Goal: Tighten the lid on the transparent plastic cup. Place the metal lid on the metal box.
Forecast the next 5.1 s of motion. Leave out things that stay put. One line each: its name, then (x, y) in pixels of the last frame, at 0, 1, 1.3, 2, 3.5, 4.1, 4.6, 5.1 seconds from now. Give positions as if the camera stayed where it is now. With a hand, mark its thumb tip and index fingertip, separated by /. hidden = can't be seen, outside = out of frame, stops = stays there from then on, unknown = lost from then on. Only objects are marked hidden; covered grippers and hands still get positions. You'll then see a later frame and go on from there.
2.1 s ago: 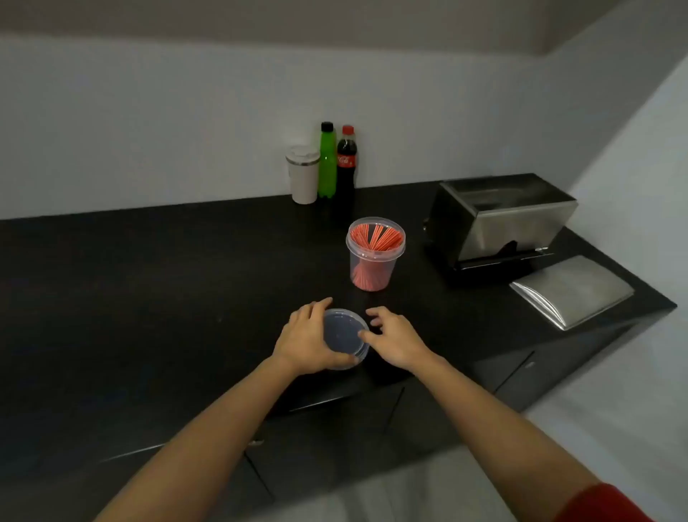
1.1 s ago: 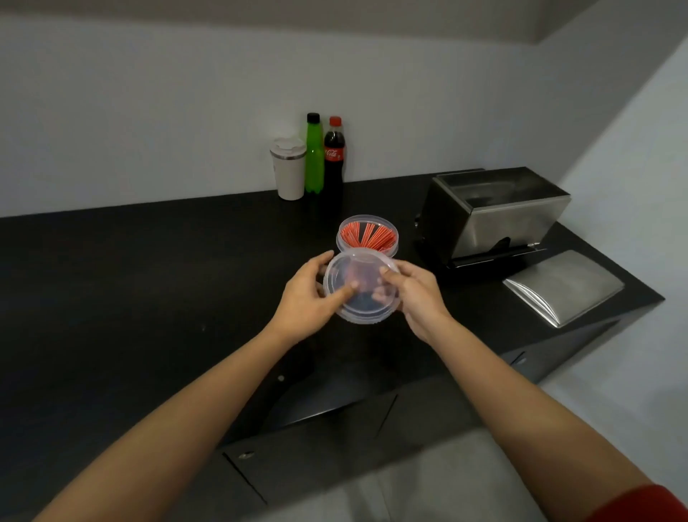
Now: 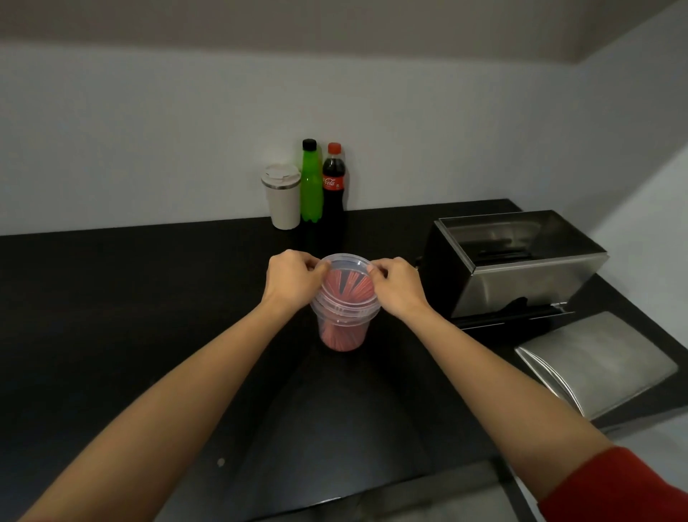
left hand: (326, 259)/(322, 259) (321, 266)/(318, 260) (324, 265)/(324, 263) (327, 272)/(331, 290) (322, 268)/(328, 275) (333, 262)/(323, 243) (459, 294)/(445, 263) (592, 362)/(562, 324)
right hand: (370, 264)/(366, 261) (370, 265)/(363, 264) (366, 264)/(360, 261) (357, 262)/(363, 254) (373, 263)/(370, 265) (381, 259)/(382, 258) (485, 293)/(482, 286) (622, 352)/(608, 346)

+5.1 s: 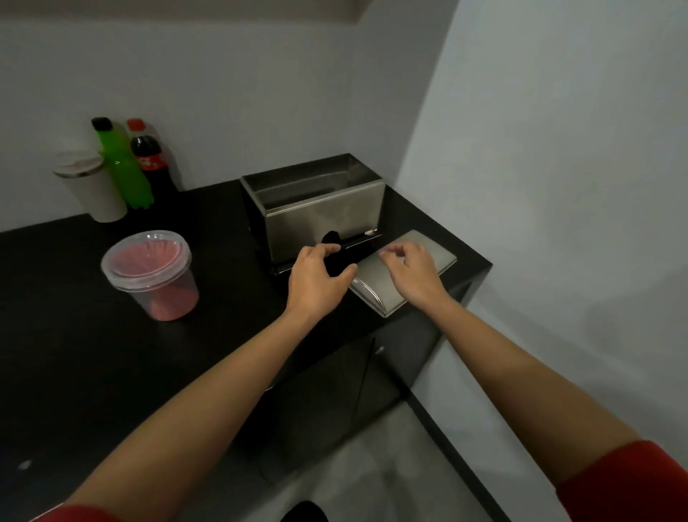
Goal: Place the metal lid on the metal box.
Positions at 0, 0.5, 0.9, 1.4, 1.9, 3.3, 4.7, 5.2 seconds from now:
curved metal lid: (401, 271) (401, 271) (401, 271) (404, 270) (410, 273) (386, 239) (310, 178) (312, 180)
left hand: (354, 262)/(337, 240) (381, 266)/(360, 245) (377, 279)/(350, 254) (381, 278)/(350, 256) (380, 277)/(355, 258) (341, 240)/(315, 237) (261, 178)/(232, 175) (267, 179)/(239, 175)
right hand: (380, 250)/(381, 250) (406, 244)/(414, 237) (430, 244)/(440, 238) (432, 236)/(438, 253) (436, 238)/(441, 250) (427, 205)/(420, 207) (346, 151)/(355, 146) (347, 154)/(356, 149)

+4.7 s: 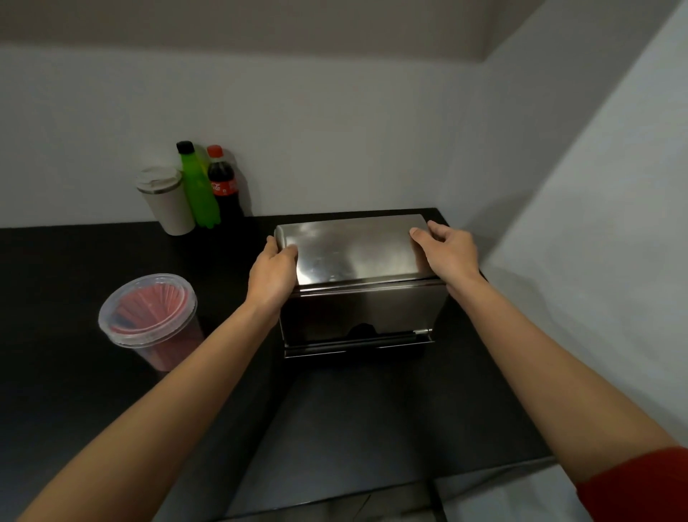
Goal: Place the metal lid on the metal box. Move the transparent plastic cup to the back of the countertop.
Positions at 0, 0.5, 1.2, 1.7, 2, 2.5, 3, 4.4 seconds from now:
round transparent plastic lid: (147, 307) (147, 307) (147, 307) (147, 307) (147, 307) (147, 307) (147, 307) (187, 254)
transparent plastic cup of red straws: (162, 335) (162, 335) (162, 335) (162, 335) (162, 335) (162, 335) (162, 335) (195, 280)
left hand: (290, 246)/(266, 232) (297, 248)/(274, 234) (300, 248)/(276, 229) (304, 251)/(274, 225) (291, 263)/(261, 231) (215, 292)/(173, 250) (162, 320)/(130, 259) (197, 290)/(180, 253)
right hand: (412, 228)/(429, 220) (412, 233)/(430, 224) (414, 238)/(430, 228) (400, 241)/(416, 222) (366, 254)/(381, 230) (263, 279)/(275, 242) (168, 284)/(194, 260) (178, 281)/(234, 244)

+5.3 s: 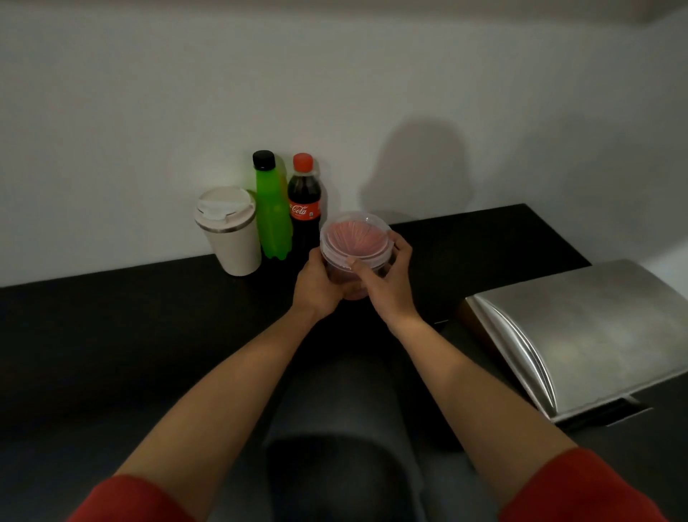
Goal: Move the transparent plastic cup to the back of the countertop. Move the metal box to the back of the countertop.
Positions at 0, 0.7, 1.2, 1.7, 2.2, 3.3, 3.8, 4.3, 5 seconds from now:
round transparent plastic lid: (357, 237) (366, 209) stops
transparent plastic cup of red straws: (354, 265) (363, 235) stops
curved metal lid: (597, 335) (597, 335) (597, 335) (597, 335) (597, 335) (597, 335) (565, 310) (561, 307) (536, 268)
stainless steel dispenser box: (564, 377) (564, 377) (564, 377) (564, 377) (564, 377) (564, 377) (569, 364) (563, 361) (535, 317)
left hand: (365, 285)/(331, 249) (371, 252)/(341, 224) (367, 248)/(340, 218) (370, 253)/(339, 216) (401, 264)/(359, 217) (609, 459)/(501, 367) (562, 470)/(482, 377) (550, 464)/(475, 376) (515, 400)/(451, 319)
right hand: (348, 262)/(384, 232) (363, 225)/(396, 200) (360, 219)/(397, 197) (371, 211)/(415, 205) (437, 206)/(470, 184) outside (630, 436)/(647, 346) (618, 425)/(627, 362) (581, 373)/(593, 318)

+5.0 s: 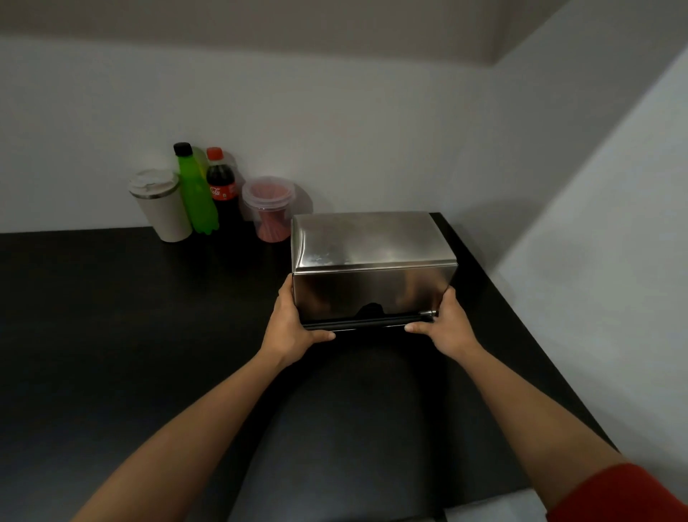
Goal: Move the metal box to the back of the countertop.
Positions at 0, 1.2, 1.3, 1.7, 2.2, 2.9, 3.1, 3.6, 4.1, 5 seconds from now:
curved metal lid: (372, 239) (364, 191) (365, 190) (362, 182) stops
stainless steel dispenser box: (371, 279) (363, 224) (364, 222) (361, 212) stops
left hand: (335, 337)/(296, 271) (335, 266)/(302, 220) (334, 263)/(302, 218) (334, 254)/(301, 209) (334, 252)/(301, 208) (322, 248)/(301, 218) (318, 247)/(298, 220) (268, 223)/(252, 213) (255, 196)/(239, 198) (253, 194)/(253, 196)
right hand: (404, 328)/(428, 288) (391, 262)/(413, 235) (390, 259)/(412, 233) (387, 249)/(407, 222) (388, 247)/(407, 220) (386, 246)/(402, 226) (385, 245)/(411, 227) (316, 245)/(324, 238) (262, 217)/(277, 192) (257, 209)/(277, 187)

